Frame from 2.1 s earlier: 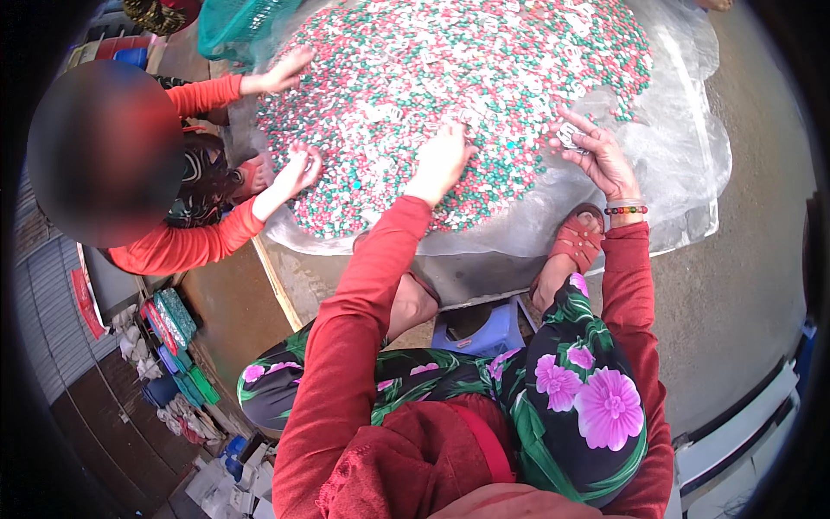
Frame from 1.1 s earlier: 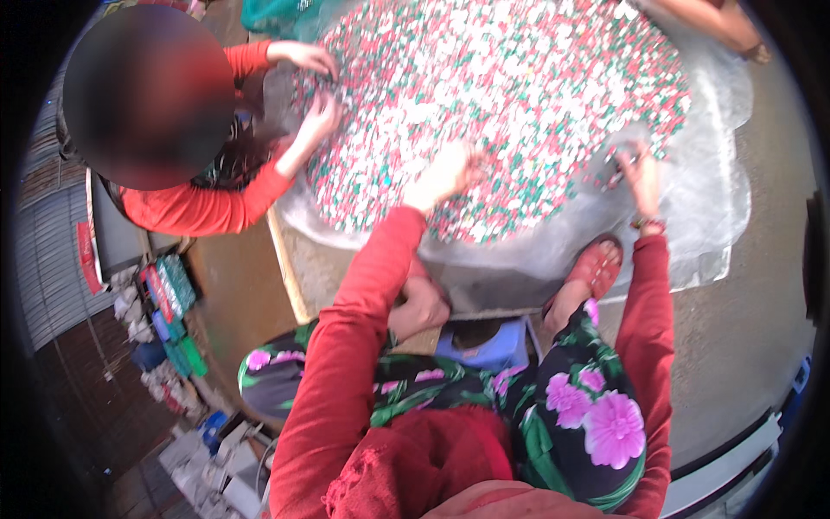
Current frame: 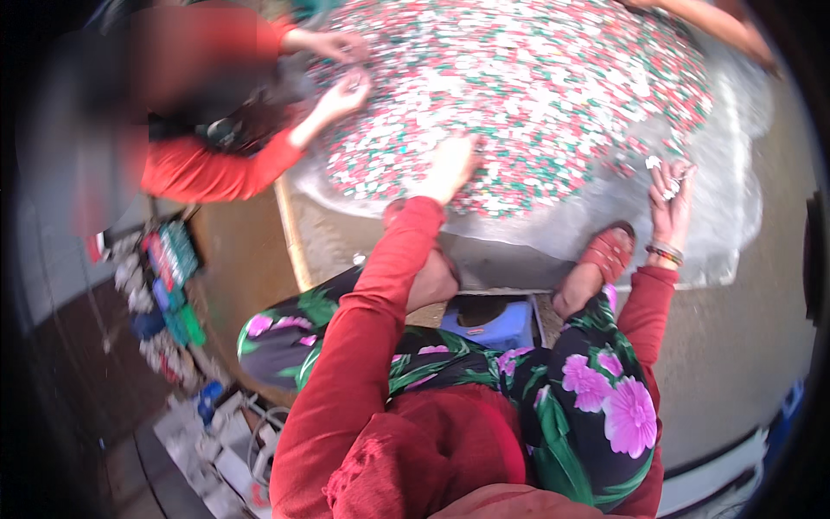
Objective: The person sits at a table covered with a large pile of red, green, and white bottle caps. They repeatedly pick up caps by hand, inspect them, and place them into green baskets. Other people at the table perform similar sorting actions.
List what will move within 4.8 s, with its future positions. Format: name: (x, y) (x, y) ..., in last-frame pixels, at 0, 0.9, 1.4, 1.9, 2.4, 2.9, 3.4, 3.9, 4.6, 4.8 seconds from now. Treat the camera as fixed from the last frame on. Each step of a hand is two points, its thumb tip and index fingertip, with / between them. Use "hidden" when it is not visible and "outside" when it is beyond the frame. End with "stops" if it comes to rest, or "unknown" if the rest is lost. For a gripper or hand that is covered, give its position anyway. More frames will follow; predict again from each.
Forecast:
bunch of small silver buckles: (669, 186) (638, 178) (645, 181) (651, 184) (641, 172) hidden hidden hidden hidden hidden
bunch of small silver buckles: hidden hidden (488, 121) (531, 120) (563, 122) outside hidden hidden hidden hidden
left hand: (485, 154)/(481, 138) (535, 111)/(525, 95) (498, 95)/(502, 94) (552, 139)/(554, 134) (565, 108)/(573, 116) outside (450, 161)/(432, 142) (507, 145)/(473, 114) (510, 72)/(519, 76) (489, 81)/(503, 88)
right hand: (693, 167)/(677, 177) (659, 151)/(635, 154) (556, 122)/(551, 112) (650, 159)/(643, 144) (659, 150)/(643, 150) (622, 147)/(612, 130) (549, 172)/(529, 144) (547, 146)/(531, 127) (575, 115)/(571, 75) (553, 130)/(545, 107)

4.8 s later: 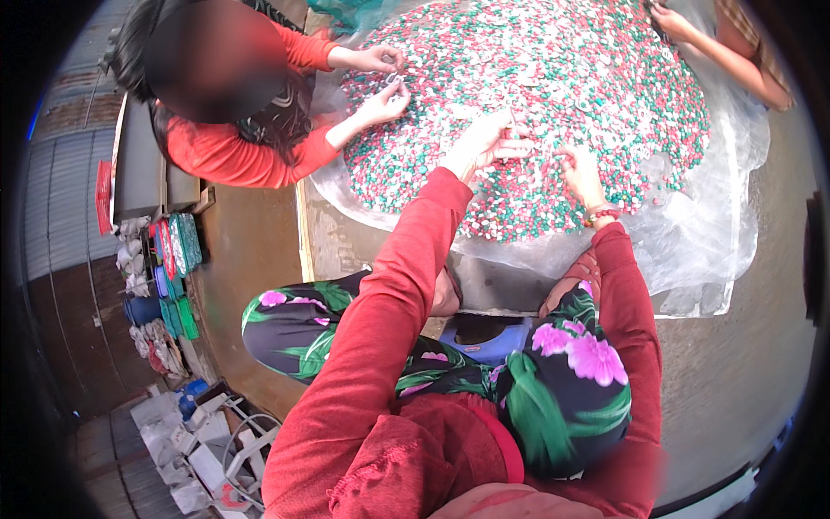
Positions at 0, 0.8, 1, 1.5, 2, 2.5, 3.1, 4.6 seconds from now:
bunch of small silver buckles: hidden hidden hidden (498, 163) (500, 179) (502, 195) (551, 160) (532, 153)
left hand: (509, 113)/(520, 121) (502, 140)/(503, 135) (506, 160)/(497, 144) (504, 139)/(508, 148) (562, 168)/(551, 169) (509, 175)/(514, 174) (534, 164)/(537, 149) (526, 155)/(524, 149)
right hand: (561, 164)/(556, 143) (564, 149)/(557, 127) (555, 146)/(550, 131) (585, 150)/(584, 150) (606, 180)/(606, 159) (441, 171)/(439, 160) (555, 166)/(553, 155) (540, 161)/(545, 144)

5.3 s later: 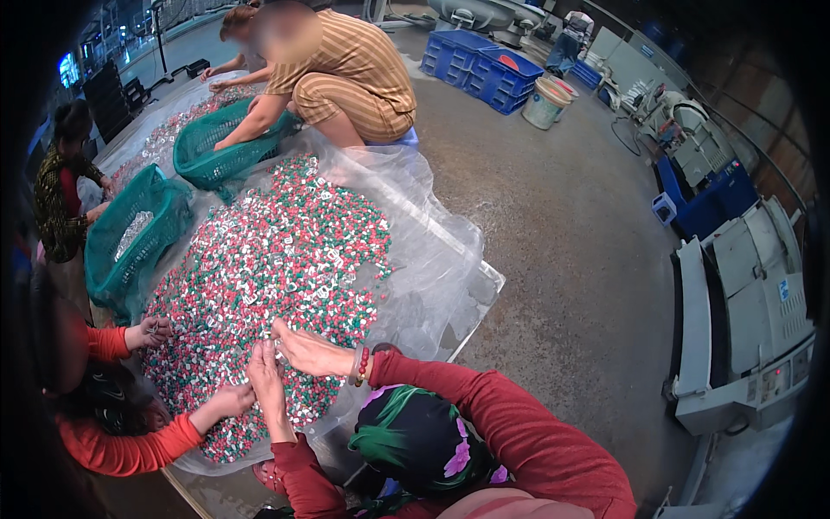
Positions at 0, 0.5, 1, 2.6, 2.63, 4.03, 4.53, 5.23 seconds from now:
left hand: (266, 342)/(277, 348) (254, 342)/(267, 344) (280, 344)/(276, 337) (150, 265)/(158, 254) (146, 260)/(155, 250) (274, 337)/(264, 314) (272, 332)/(274, 329) (295, 343)/(285, 345)
right hand: (279, 345)/(279, 332) (275, 351)/(274, 341) (283, 327)/(283, 329) (324, 300)/(320, 296) (327, 292)/(324, 284) (292, 327)/(287, 312) (305, 313)/(301, 294) (322, 316)/(313, 311)

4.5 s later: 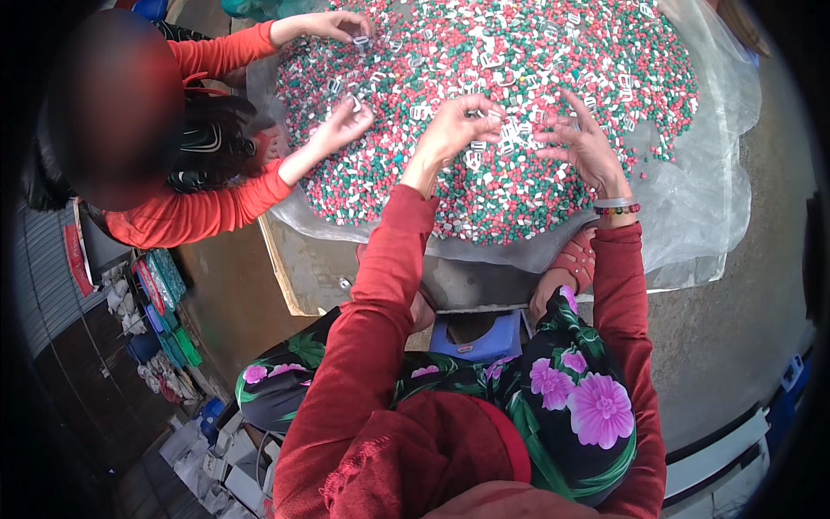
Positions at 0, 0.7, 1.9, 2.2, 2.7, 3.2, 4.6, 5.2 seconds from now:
bunch of small silver buckles: hidden hidden (496, 120) (450, 137) hidden hidden (491, 136) (553, 129)
left hand: (498, 117)/(502, 113) (513, 140)/(498, 133) (503, 91)/(512, 105) (476, 122)/(477, 123) (509, 119)/(496, 131) (479, 149)/(467, 152) (503, 112)/(508, 114) (552, 139)/(547, 141)
right hand: (560, 126)/(565, 95) (574, 143)/(564, 124) (575, 152)/(579, 142) (555, 136)/(562, 142) (581, 146)/(576, 161) (540, 134)/(543, 127) (561, 137)/(561, 141) (572, 150)/(567, 130)

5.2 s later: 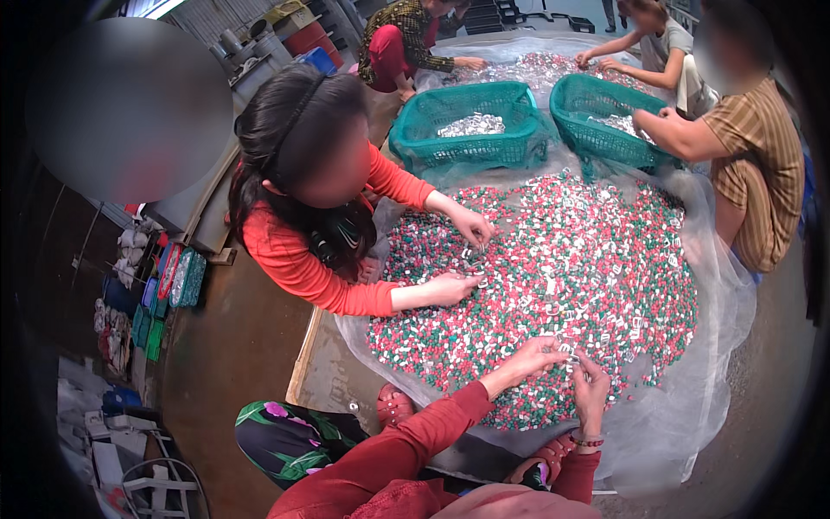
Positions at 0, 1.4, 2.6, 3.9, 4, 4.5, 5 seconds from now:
left hand: (562, 356)/(559, 358) (557, 358)/(557, 359) (560, 246)/(564, 243) (552, 351)/(560, 343) (549, 341)/(555, 330) (535, 319)/(538, 321) (533, 349)/(529, 341)
right hand: (574, 367)/(575, 353) (564, 370)/(560, 371) (640, 375)/(663, 358) (609, 381)/(610, 373) (608, 376)/(610, 368) (568, 357)/(571, 358) (598, 349)/(592, 347)

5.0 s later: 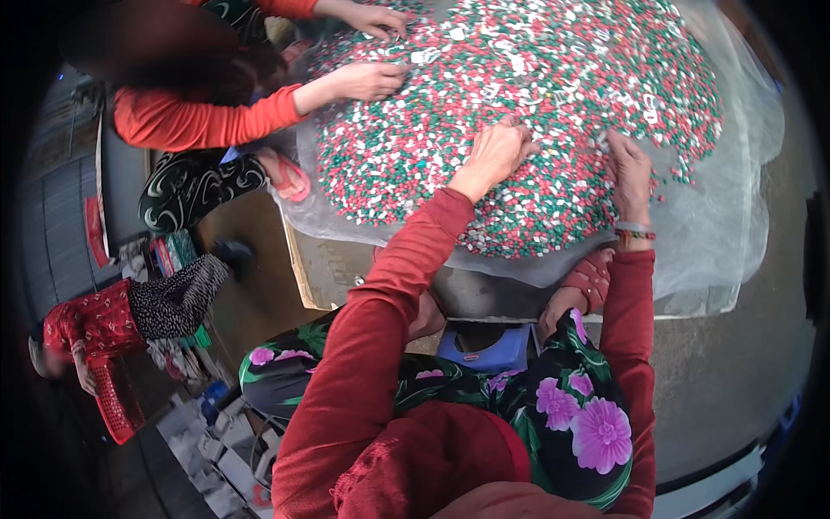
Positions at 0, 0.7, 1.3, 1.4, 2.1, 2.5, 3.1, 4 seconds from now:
bunch of small silver buckles: hidden hidden (599, 149) (613, 148) (611, 186) (595, 179) (590, 183) (584, 180)
left hand: (524, 148)/(514, 140) (402, 130)/(407, 131) (572, 117)/(554, 105) (565, 104)/(547, 85) (550, 140)/(530, 128) (538, 136)/(522, 140) (572, 171)/(565, 151) (556, 153)/(555, 146)
right hand: (608, 135)/(600, 133) (516, 88)/(512, 59) (592, 144)/(608, 109) (599, 143)/(615, 112) (622, 153)/(614, 163) (601, 163)/(589, 150) (593, 156)/(583, 150) (582, 151)/(569, 146)

